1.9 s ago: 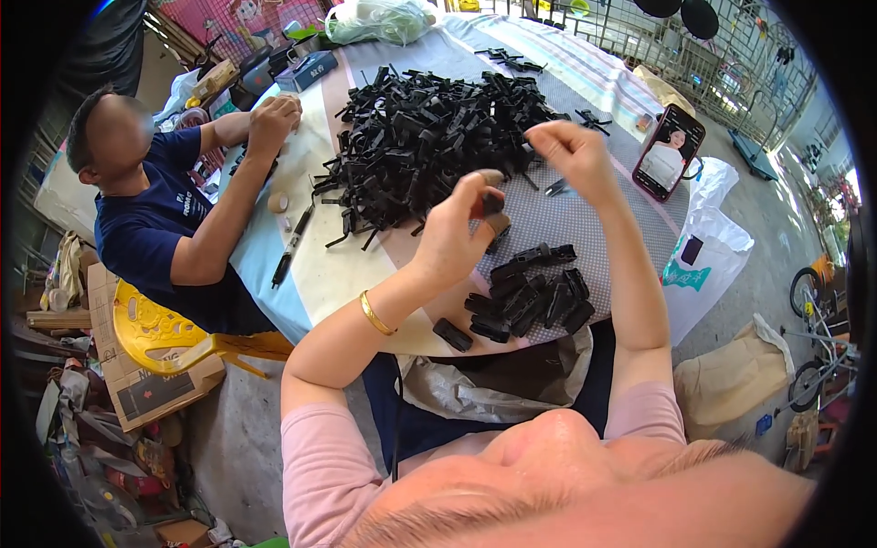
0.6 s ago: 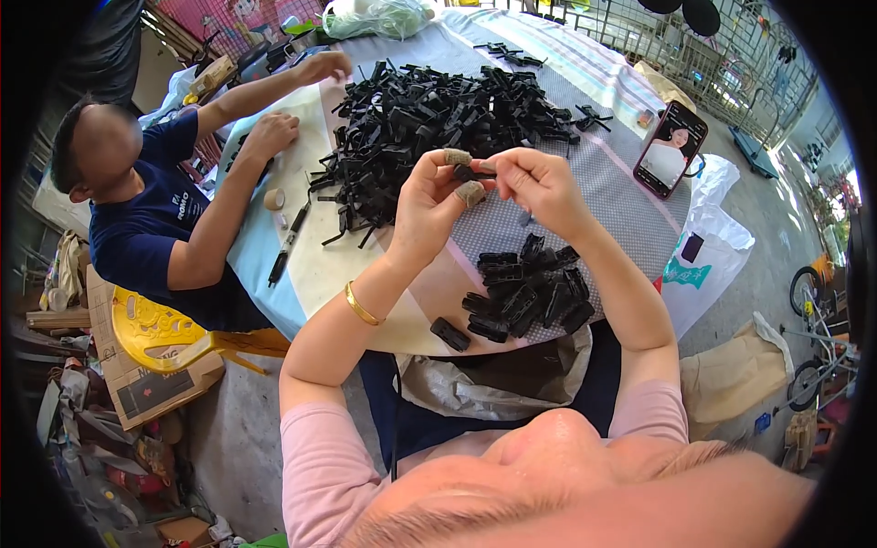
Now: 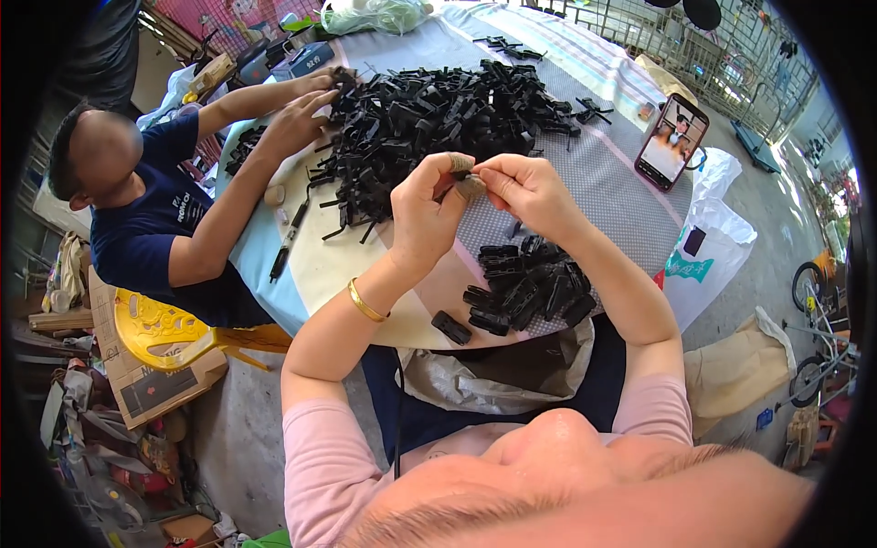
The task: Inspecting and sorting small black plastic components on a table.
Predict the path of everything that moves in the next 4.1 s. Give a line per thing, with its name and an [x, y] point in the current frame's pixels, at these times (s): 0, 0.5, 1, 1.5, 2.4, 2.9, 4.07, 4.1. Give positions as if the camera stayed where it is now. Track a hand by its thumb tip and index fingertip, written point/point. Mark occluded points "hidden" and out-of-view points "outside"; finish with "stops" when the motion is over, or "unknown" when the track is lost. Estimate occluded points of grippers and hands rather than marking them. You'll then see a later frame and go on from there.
small metal pick tool with blue end: [499, 200] [534, 191] [522, 195] [509, 199] [561, 127] [536, 197] [506, 197] [506, 197]
black plastic component: [458, 177] [504, 170] [481, 169] [472, 175] [516, 230] stops
black plastic component: hidden hidden hidden hidden [554, 131] [502, 184] [474, 173] [473, 175]
left hand: [470, 182]/[461, 160] [490, 216]/[483, 156] [478, 187]/[471, 177] [472, 188]/[468, 168] [505, 212]/[508, 193] [489, 204]/[494, 168] [476, 189]/[471, 172] [474, 189]/[470, 173]
right hand: [482, 173]/[473, 181] [507, 158]/[500, 148] [496, 167]/[486, 160] [489, 180]/[484, 187] [548, 132]/[553, 122] [508, 181]/[492, 166] [487, 182]/[489, 185] [487, 182]/[489, 186]

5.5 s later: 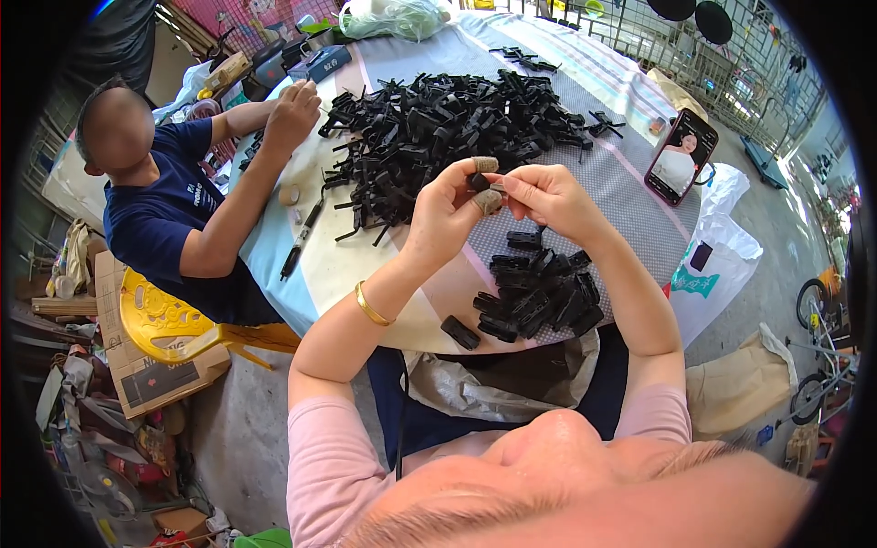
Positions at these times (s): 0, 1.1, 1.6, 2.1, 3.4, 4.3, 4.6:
small metal pick tool with blue end: [518, 204] [540, 180] [527, 200] [516, 209] [545, 209] [523, 206] [535, 200]
black plastic component: hidden [530, 178] [484, 176] [480, 184] [516, 199] [489, 185] [490, 191]
left hand: [494, 196]/[491, 165] [521, 248]/[524, 197] [498, 196]/[489, 157] [491, 197]/[488, 171] [503, 221]/[505, 191] [492, 200]/[489, 182] [493, 200]/[496, 179]
right hand: [503, 183]/[490, 189] [540, 189]/[536, 174] [510, 166]/[498, 175] [498, 186]/[490, 195] [518, 189]/[510, 178] [509, 190]/[503, 196] [515, 179]/[515, 186]

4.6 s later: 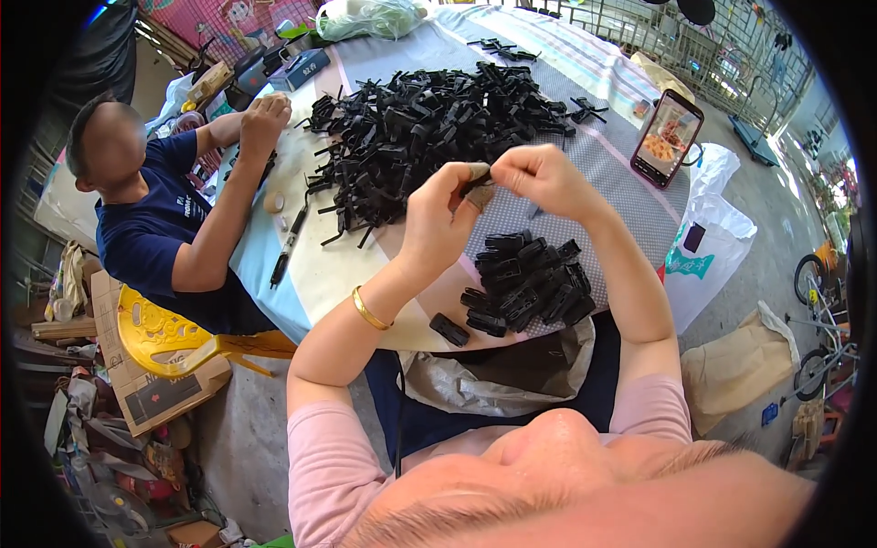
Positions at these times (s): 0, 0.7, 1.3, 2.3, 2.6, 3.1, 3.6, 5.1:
small metal pick tool with blue end: [518, 190] [534, 150] [520, 193] [502, 205] [501, 183] [502, 172] [501, 203] [501, 187]
black plastic component: hidden [526, 154] [482, 196] [461, 182] [437, 163] [480, 182] [458, 177] [511, 241]
left hand: [475, 194]/[476, 172] [505, 215]/[510, 205] [445, 179]/[497, 176] [464, 188]/[461, 174] [433, 158]/[438, 135] [486, 201]/[488, 164] [474, 189]/[466, 168] [479, 185]/[466, 143]
right hand: [496, 171]/[497, 178] [528, 163]/[533, 153] [501, 202]/[494, 181] [481, 182]/[477, 195] [486, 186]/[488, 171] [484, 186]/[488, 177] [480, 178]/[473, 193] [485, 157]/[473, 154]

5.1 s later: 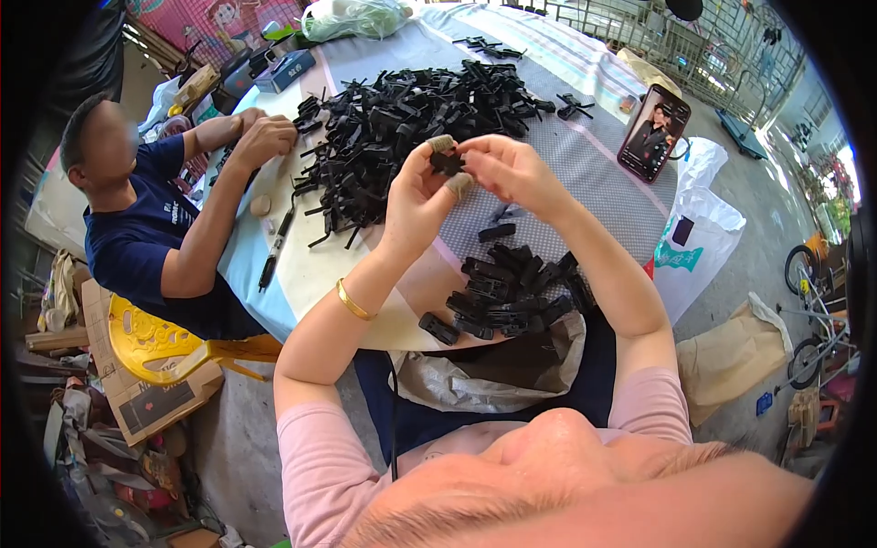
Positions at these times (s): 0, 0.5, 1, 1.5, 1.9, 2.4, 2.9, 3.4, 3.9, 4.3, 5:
small metal pick tool with blue end: [486, 185] [479, 186] [480, 191] [476, 164] [521, 191] [494, 189] [490, 203] [485, 188] [481, 181] [499, 190] [486, 197]
black plastic component: [447, 162] [443, 166] [444, 174] [459, 177] [486, 185] [458, 172] [449, 182] hidden hidden hidden hidden
black plastic component: hidden hidden hidden hidden hidden hidden hidden [480, 186] [467, 175] [448, 164] [447, 177]
left hand: [465, 183]/[451, 142] [457, 184]/[451, 146] [455, 187]/[454, 162] [465, 193]/[444, 142] [464, 227]/[462, 159] [463, 188]/[452, 174] [454, 187]/[450, 175] [502, 253]/[499, 228] [477, 213]/[460, 142] [460, 185]/[445, 152] [461, 190]/[447, 168]
right hand: [470, 155]/[458, 153] [466, 171]/[459, 173] [465, 179]/[462, 186] [466, 183]/[467, 171] [488, 169]/[480, 163] [476, 169]/[469, 172] [467, 185]/[465, 193] [489, 195]/[490, 176] [466, 195]/[471, 190] [482, 155]/[465, 169] [472, 183]/[463, 185]

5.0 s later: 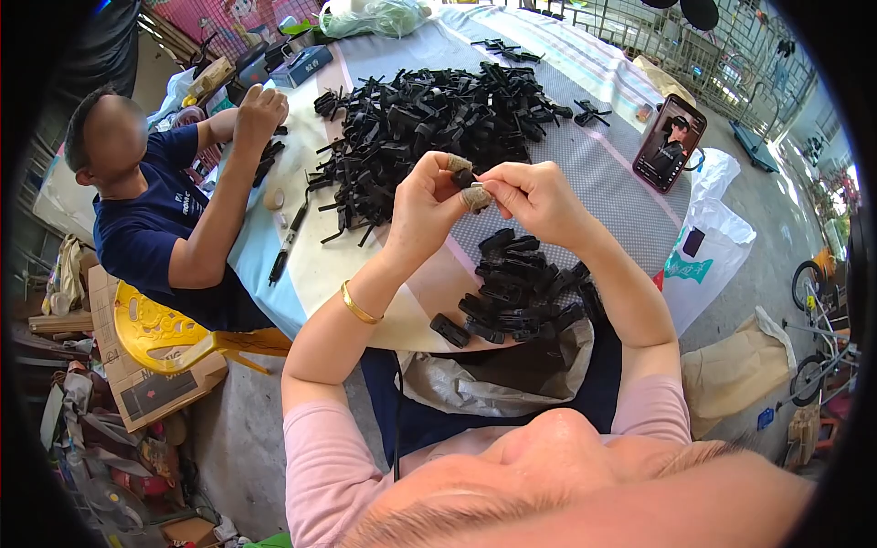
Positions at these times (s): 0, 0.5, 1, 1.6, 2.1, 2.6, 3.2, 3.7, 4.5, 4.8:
small metal pick tool with blue end: [502, 200] [503, 204] [496, 209] [506, 190] [515, 175] [510, 208] [509, 167] [560, 160] [511, 190] [501, 196]
black plastic component: [463, 178] [464, 179] [456, 191] [502, 189] [475, 171] [471, 182] [506, 242] hidden hidden hidden
black plastic component: hidden hidden hidden hidden hidden hidden hidden [534, 167] [455, 165] [471, 174]
left hand: [477, 192]/[464, 170] [482, 193]/[466, 172] [471, 193]/[463, 172] [479, 243]/[483, 168] [476, 189]/[470, 178] [474, 195]/[468, 180] [516, 254]/[524, 223] [488, 189]/[498, 182] [463, 184]/[460, 149] [476, 193]/[473, 159]
right hand: [488, 185]/[480, 187] [486, 187]/[480, 191] [478, 183]/[473, 198] [503, 178]/[499, 171] [497, 165]/[491, 168] [486, 190]/[485, 205] [504, 172]/[517, 166] [538, 134]/[542, 148] [497, 165]/[486, 167] [487, 180]/[477, 179]

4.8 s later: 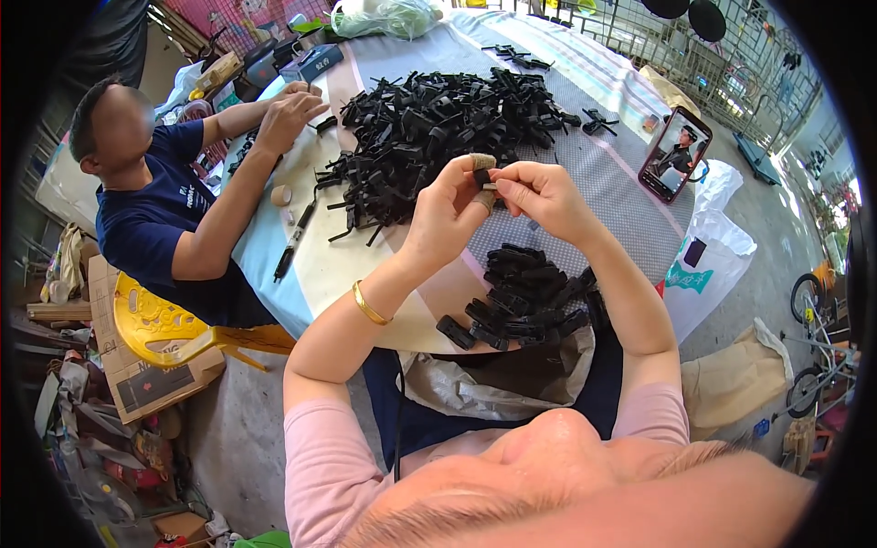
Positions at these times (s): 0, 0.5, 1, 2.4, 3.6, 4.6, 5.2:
small metal pick tool with blue end: [511, 201] [510, 210] [506, 187] [517, 215] [522, 201] [508, 176] [515, 179]
black plastic component: [482, 178] [476, 178] [481, 179] [482, 188] [499, 234] stops
black plastic component: hidden hidden hidden hidden [492, 184] [475, 179] [494, 188]
left hand: [487, 198]/[485, 164] [487, 194]/[481, 168] [490, 194]/[478, 160] [486, 200]/[482, 184] [500, 211]/[492, 159] [477, 174]/[474, 156] [504, 210]/[503, 172]
right hand: [498, 185]/[488, 184] [496, 185]/[482, 184] [498, 178]/[493, 178] [498, 193]/[497, 202] [497, 182]/[493, 185] [495, 186]/[497, 179] [496, 191]/[503, 185]

